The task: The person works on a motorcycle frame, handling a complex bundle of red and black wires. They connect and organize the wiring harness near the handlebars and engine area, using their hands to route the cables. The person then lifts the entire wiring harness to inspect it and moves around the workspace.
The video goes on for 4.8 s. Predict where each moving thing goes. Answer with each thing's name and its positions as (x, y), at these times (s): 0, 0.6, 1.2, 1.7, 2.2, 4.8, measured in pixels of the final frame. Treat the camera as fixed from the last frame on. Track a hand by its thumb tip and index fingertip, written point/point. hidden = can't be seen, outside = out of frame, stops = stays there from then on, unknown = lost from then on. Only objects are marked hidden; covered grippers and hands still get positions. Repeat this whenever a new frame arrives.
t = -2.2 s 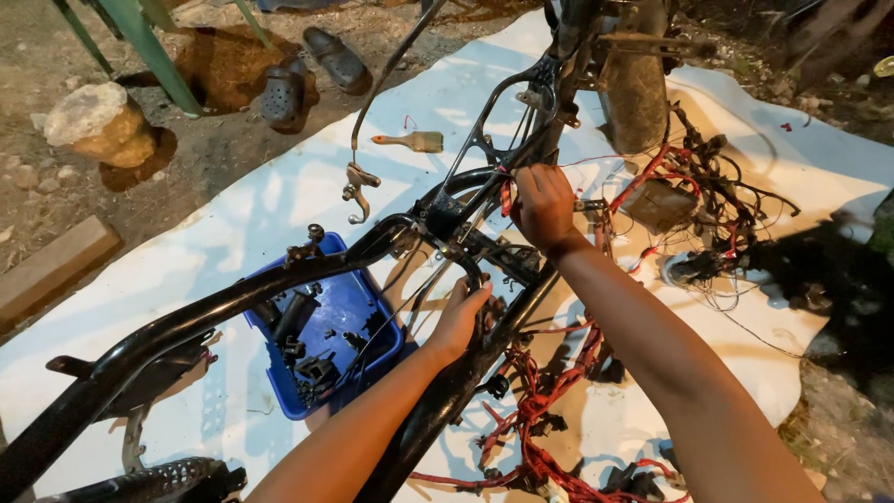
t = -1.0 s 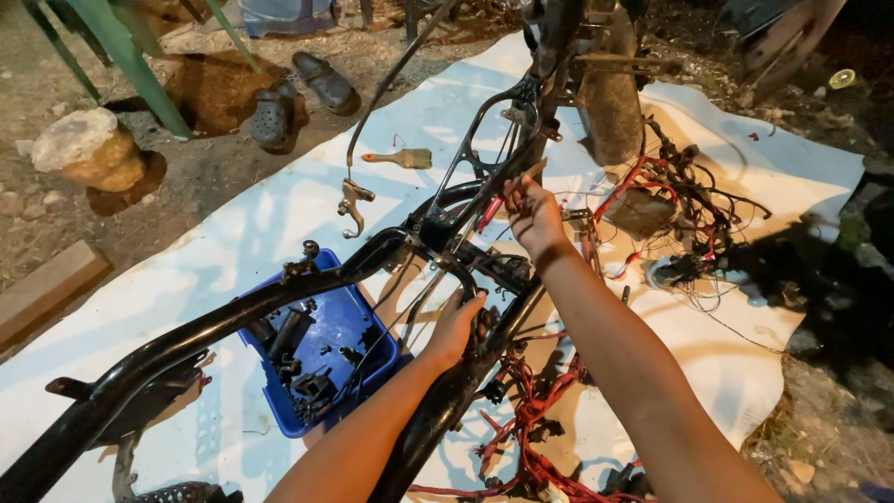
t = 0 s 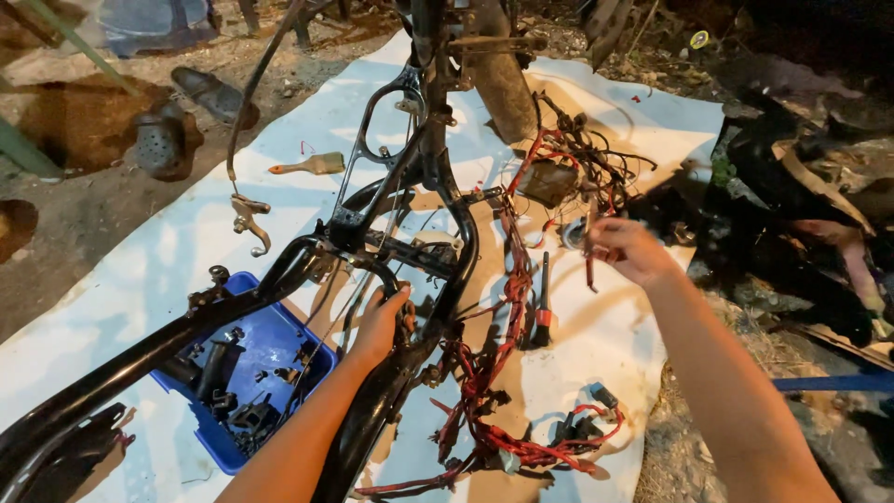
red and black wiring harness: (518, 279) (518, 279) (518, 279) (518, 279) (611, 284) hidden
red-handled pliers: (590, 249) (485, 277) (399, 294) hidden hidden hidden
small silver metal piece: hidden hidden (380, 301) (348, 323) (311, 349) (311, 349)
left hand: (404, 289)/(409, 291) (408, 274)/(416, 279) (373, 300)/(361, 297) (322, 307)/(299, 313) (519, 313)/(506, 298) unknown
right hand: (592, 234)/(592, 234) (486, 274)/(483, 272) (393, 300)/(390, 297) (499, 272)/(500, 269) (543, 275)/(574, 269) unknown

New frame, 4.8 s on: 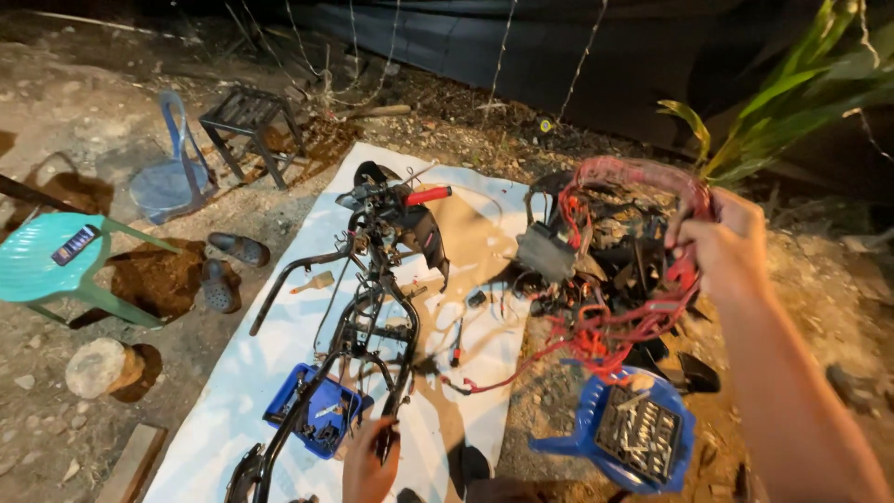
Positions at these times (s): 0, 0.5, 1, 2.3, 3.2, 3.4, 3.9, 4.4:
red and black wiring harness: (657, 189) (664, 156) (674, 113) outside outside outside outside outside
left hand: (395, 439)/(391, 422) (390, 395)/(388, 383) (418, 332)/(454, 317) outside outside outside unknown

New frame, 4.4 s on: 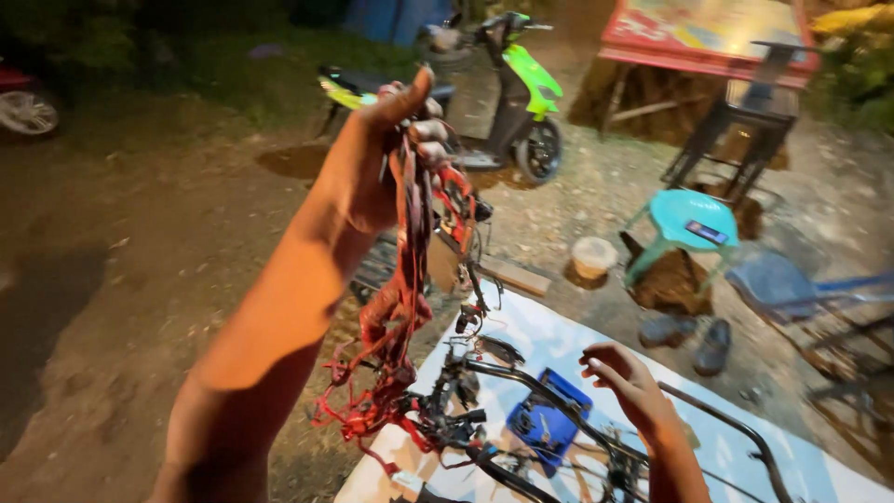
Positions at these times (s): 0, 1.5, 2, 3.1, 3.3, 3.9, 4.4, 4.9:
red and black wiring harness: (412, 210) (120, 293) outside outside outside outside outside outside
left hand: (419, 70)/(419, 109) (134, 167)/(136, 215) (55, 269)/(57, 298) (145, 438)/(115, 461) (127, 443)/(107, 468) (105, 457)/(92, 494) (42, 497)/outside outside
right hand: (595, 362)/(588, 356) (244, 246)/(230, 227) (218, 270)/(209, 257) (225, 376)/(207, 368) (215, 389)/(196, 383) (234, 423)/(193, 425) (196, 470)/(156, 488) outside

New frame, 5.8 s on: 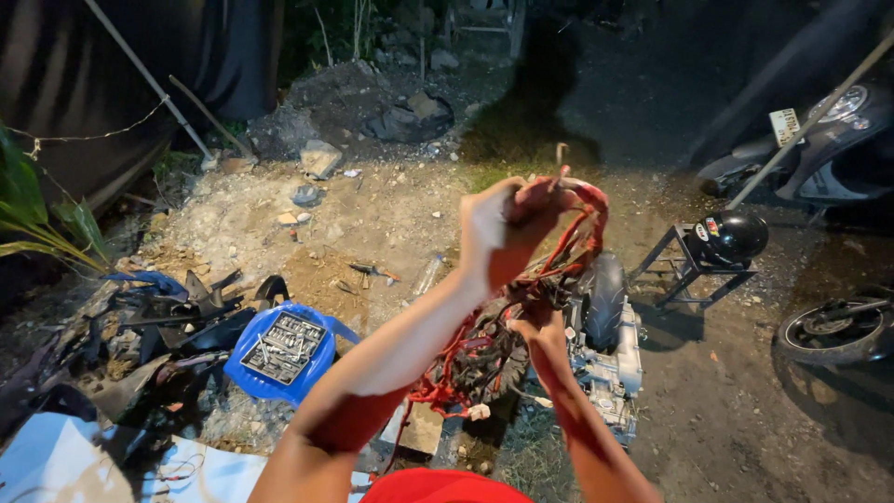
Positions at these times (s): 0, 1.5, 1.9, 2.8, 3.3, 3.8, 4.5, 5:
red and black wiring harness: (552, 203) (520, 203) (515, 175) (489, 133) (447, 127) (481, 102) (584, 73) (559, 61)
left hand: (564, 207)/(549, 209) (546, 216)/(538, 216) (482, 218)/(494, 187) (460, 253)/(436, 223) (413, 239)/(414, 242) (407, 200)/(412, 196) (475, 157)/(485, 140) (454, 129)/(462, 123)
right hand: (514, 322)/(522, 293) (554, 251)/(572, 260) (576, 212)/(575, 212) (566, 145)/(581, 152) (525, 125)/(541, 138) (543, 125)/(545, 133) (629, 98)/(633, 115) (607, 83)/(606, 88)

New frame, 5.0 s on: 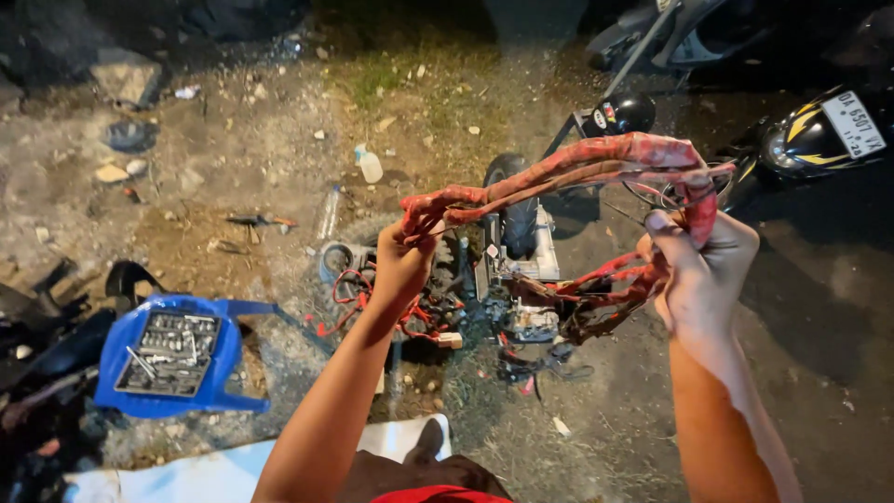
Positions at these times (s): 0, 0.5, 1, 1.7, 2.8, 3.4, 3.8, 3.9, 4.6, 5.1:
red and black wiring harness: (573, 163) (468, 211) (248, 324) outside outside hidden hidden hidden hidden hidden
left hand: (436, 229)/(444, 219) (358, 302)/(364, 292) (179, 473)/(183, 459) outside outside outside unknown
right hand: (655, 216)/(656, 223) (554, 237)/(562, 253) (362, 303)/(372, 312) (29, 489)/(53, 488) outside unknown

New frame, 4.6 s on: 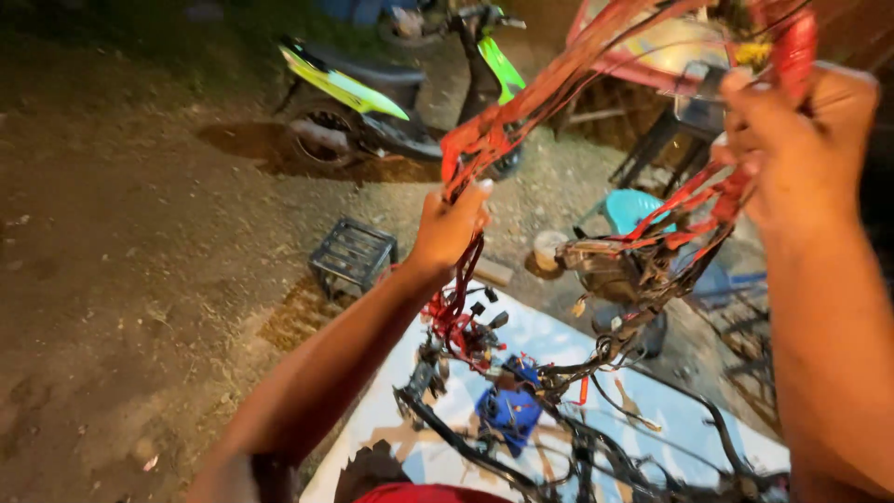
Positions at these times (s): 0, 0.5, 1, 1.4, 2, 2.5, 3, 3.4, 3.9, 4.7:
red and black wiring harness: (587, 56) outside outside outside (530, 98) (626, 104) (684, 159) (714, 167) (802, 194) outside
left hand: (487, 186)/(476, 211) (402, 143)/(398, 162) (347, 98)/(344, 114) (350, 97)/(349, 112) (471, 151)/(471, 159) (561, 133)/(560, 137) (623, 156)/(633, 152) (651, 162)/(655, 161) (725, 162)/(738, 161) outside
right hand: (740, 79)/(752, 101) (540, 22)/(553, 39) outside/(481, 13) outside/(478, 20) (583, 105)/(586, 113) (674, 115)/(673, 116) (710, 175)/(711, 177) (725, 188)/(729, 189) (808, 265)/(814, 258) outside

